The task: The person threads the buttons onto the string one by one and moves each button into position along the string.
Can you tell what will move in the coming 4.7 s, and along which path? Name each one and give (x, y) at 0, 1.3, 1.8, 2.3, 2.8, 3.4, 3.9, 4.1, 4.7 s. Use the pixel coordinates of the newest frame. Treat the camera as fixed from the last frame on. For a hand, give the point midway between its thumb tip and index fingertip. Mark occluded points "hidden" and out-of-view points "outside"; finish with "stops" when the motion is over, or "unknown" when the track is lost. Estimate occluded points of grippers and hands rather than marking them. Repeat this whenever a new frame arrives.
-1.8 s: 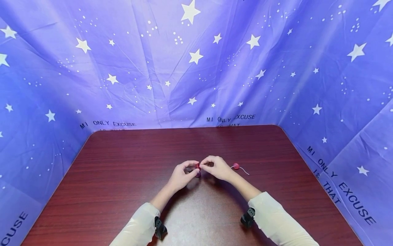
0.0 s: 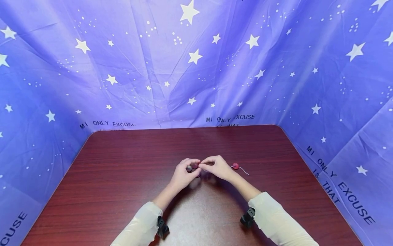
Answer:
white string: (232, 167) (232, 167) (231, 166) (198, 168) (199, 167) (200, 167) stops
red button: (198, 165) (199, 165) (199, 164) (200, 166) (203, 165) (206, 165) (208, 164) (210, 165) (212, 164)
left hand: (202, 166) (199, 166) (200, 167) (200, 169) (199, 169) (197, 171) (196, 171) stops
right hand: (202, 167) (202, 166) (201, 167) (202, 168) (205, 167) (207, 167) (210, 167) (211, 168) (214, 168)

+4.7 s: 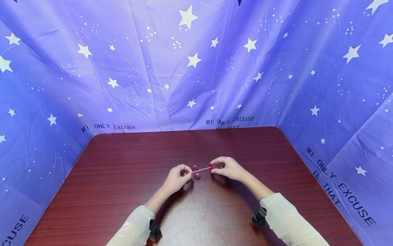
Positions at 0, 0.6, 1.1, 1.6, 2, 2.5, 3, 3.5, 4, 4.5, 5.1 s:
red button: (212, 166) (214, 166) (216, 166) (218, 166) (219, 167) (220, 168) (223, 168) (225, 168) stops
right hand: (214, 169) (216, 168) (218, 168) (220, 169) (221, 169) (222, 171) (225, 171) (227, 170) stops

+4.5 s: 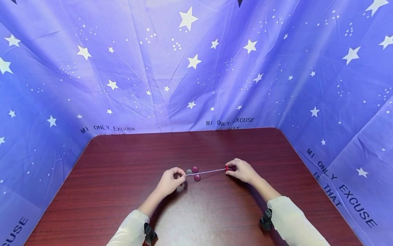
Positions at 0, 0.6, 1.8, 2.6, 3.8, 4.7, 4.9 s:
white string: (209, 172) (209, 173) (208, 173) (206, 174) (201, 173) stops
left hand: (187, 179) (188, 179) (190, 177) (192, 176) (197, 175) stops
right hand: (229, 171) (230, 171) (222, 167) (210, 168) (198, 175) (200, 175) (201, 174)

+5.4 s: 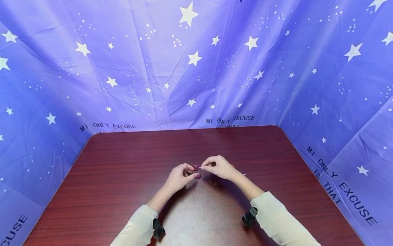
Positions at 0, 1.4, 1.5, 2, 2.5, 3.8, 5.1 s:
dark purple button: (198, 176) (198, 175) (197, 175) (196, 172) (194, 167) stops
left hand: (198, 174) (201, 179) (201, 179) (200, 173) (197, 169) (194, 165) (197, 166)

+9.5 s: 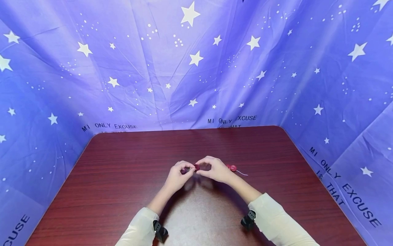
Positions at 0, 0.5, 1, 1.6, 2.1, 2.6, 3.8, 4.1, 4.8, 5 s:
white string: (195, 169) (196, 169) (197, 170) (199, 170) (200, 170) (201, 170) (202, 171) stops
dark purple button: (197, 167) (199, 166) (202, 166) (206, 167) (209, 166) (212, 166) (217, 166) stops
left hand: (197, 170) (195, 171) (194, 172) (193, 172) (192, 174) (190, 175) (188, 176) stops
right hand: (199, 170) (202, 169) (204, 169) (208, 169) (212, 169) (215, 168) (220, 169) stops

